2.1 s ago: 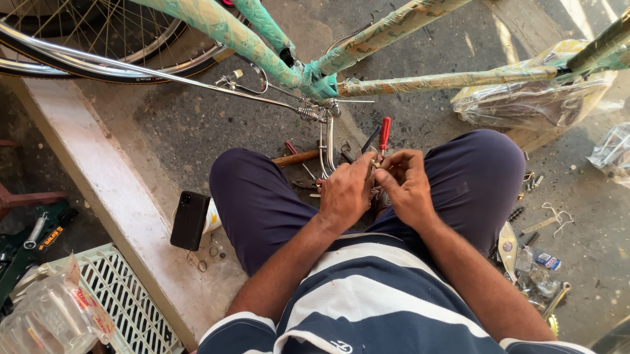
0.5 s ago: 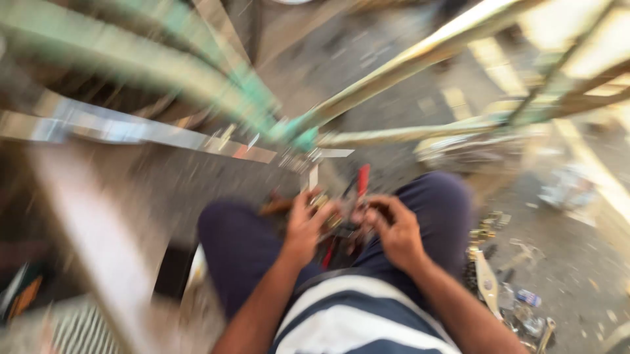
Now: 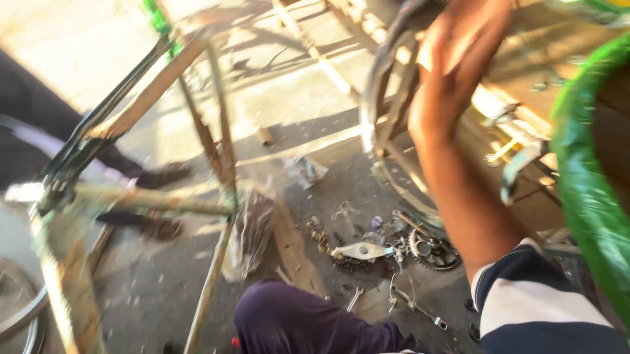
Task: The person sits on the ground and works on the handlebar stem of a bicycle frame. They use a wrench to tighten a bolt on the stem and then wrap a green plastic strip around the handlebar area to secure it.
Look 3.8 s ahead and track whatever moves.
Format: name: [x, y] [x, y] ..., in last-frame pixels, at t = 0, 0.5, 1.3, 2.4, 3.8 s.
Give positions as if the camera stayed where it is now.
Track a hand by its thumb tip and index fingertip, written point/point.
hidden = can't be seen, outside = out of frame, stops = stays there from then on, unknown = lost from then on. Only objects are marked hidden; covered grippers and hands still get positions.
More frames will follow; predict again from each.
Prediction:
left hand: [268, 339]/[258, 333] [268, 340]/[261, 338] outside outside outside
right hand: [438, 34]/[488, 11] [350, 106]/[363, 83] outside/[155, 345] outside outside

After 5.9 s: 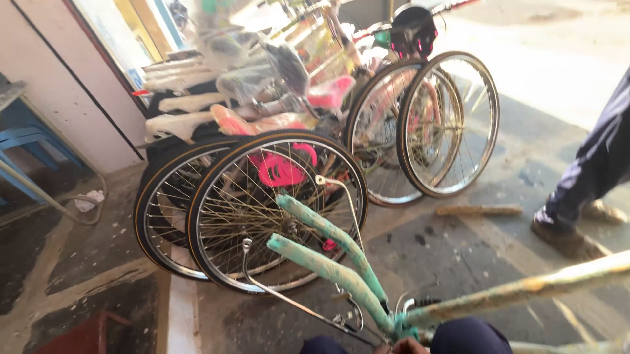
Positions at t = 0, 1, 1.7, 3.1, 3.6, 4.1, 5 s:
small brass clamp with bolt: hidden [346, 323] hidden [373, 279] [374, 277] [373, 275] [375, 281]
right hand: [379, 326]/[382, 322] [396, 353]/[391, 351] [380, 262]/[378, 263] [373, 264]/[371, 261] [374, 267]/[374, 265] [383, 271]/[376, 267] [382, 284]/[380, 280]

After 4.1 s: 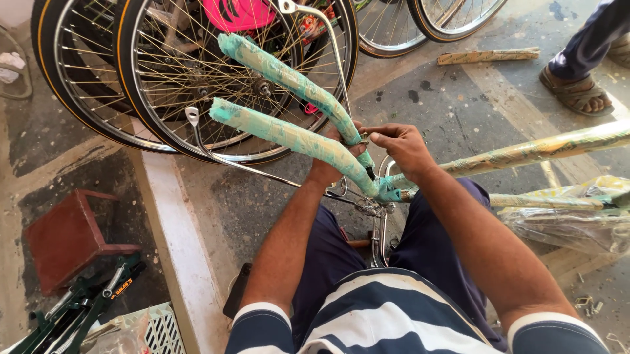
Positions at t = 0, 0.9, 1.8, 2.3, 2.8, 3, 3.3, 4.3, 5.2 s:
right hand: [372, 135]/[365, 131] [371, 149]/[369, 145] [372, 155]/[370, 149] [365, 152]/[363, 146] [368, 159]/[366, 150] [366, 159]/[367, 151] [360, 160]/[368, 161] [368, 145]/[366, 153] [370, 150]/[369, 155]

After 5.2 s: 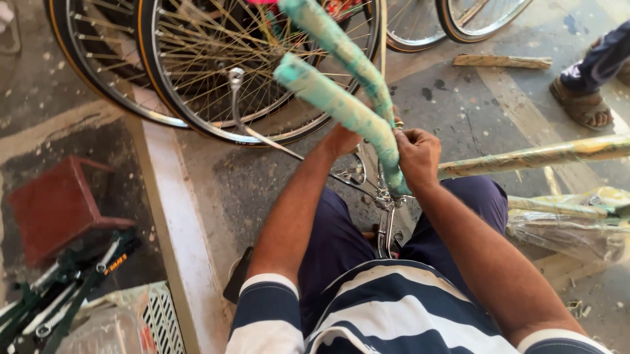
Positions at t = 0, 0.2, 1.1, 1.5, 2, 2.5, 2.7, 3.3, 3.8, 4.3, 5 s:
left hand: [389, 128]/[394, 108] [391, 125]/[395, 108] [369, 137]/[366, 133] [371, 134]/[361, 130] [378, 131]/[367, 126] [370, 135]/[360, 130] [372, 136]/[362, 132] [376, 134]/[370, 127] [368, 133]/[363, 124] [369, 133]/[364, 121] [382, 137]/[385, 122]
right hand: [398, 131]/[394, 137] [401, 124]/[392, 132] [386, 133]/[385, 116] [385, 125]/[376, 113] [378, 127]/[364, 116] [362, 128]/[357, 118] [364, 134]/[358, 121] [368, 134]/[362, 122] [370, 128]/[360, 116] [375, 127]/[360, 117] [383, 131]/[382, 136]

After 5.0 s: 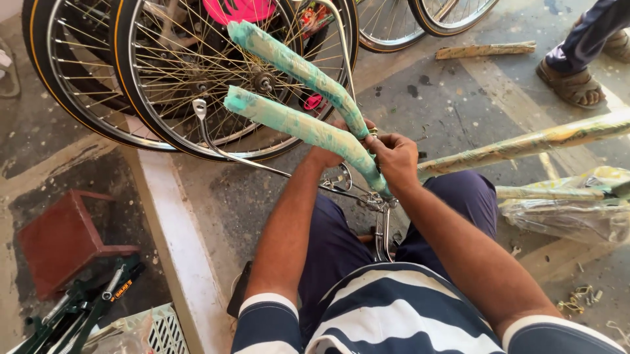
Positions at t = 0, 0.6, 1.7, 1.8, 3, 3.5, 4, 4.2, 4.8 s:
small brass clamp with bolt: [371, 133] [372, 131] [373, 120] [375, 120] [360, 111] stops
small brass clamp with bolt: hidden hidden hidden hidden [557, 297] [580, 277] [440, 212] [432, 222] [430, 219]
left hand: [370, 145]/[372, 130] [373, 143]/[376, 128] [374, 133]/[375, 115] [373, 131]/[373, 111] [430, 251]/[427, 242] [448, 255]/[446, 246] [446, 236]/[438, 206] [430, 240]/[422, 206] [424, 240]/[422, 210]
right hand: [371, 138]/[371, 143] [381, 132]/[378, 142] [419, 158]/[417, 157] [434, 170]/[433, 165] [541, 305]/[547, 298] [572, 278]/[593, 279] [447, 232]/[445, 217] [443, 223]/[438, 222] [433, 226]/[430, 217]

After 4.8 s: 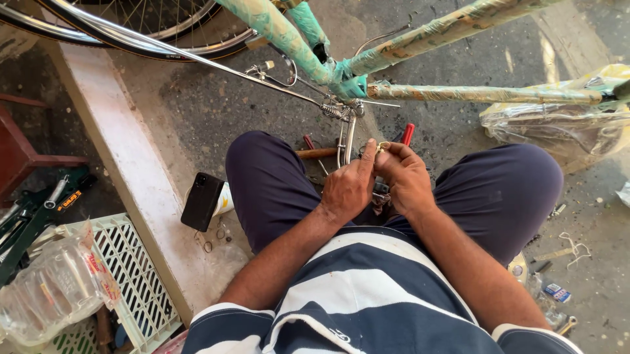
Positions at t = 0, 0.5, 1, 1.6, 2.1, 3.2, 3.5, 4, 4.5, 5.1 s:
small brass clamp with bolt: [381, 148] [385, 150] [384, 150] [383, 153] [382, 183] [371, 195] [369, 195] [365, 193] [332, 133] [300, 56]
left hand: [372, 171]/[371, 138] [373, 171]/[374, 138] [373, 172]/[373, 139] [382, 170]/[371, 137] [382, 194]/[381, 158] [379, 212]/[360, 192] [379, 210]/[359, 190] [374, 205]/[361, 181] [320, 136]/[327, 129] [288, 38]/[296, 31]
right hand: [384, 156]/[384, 146] [388, 157]/[385, 145] [388, 156]/[384, 144] [385, 154]/[381, 144] [383, 162]/[375, 139] [384, 189]/[374, 184] [378, 189]/[371, 185] [375, 183]/[367, 179] [338, 141]/[344, 127] [307, 60]/[313, 50]

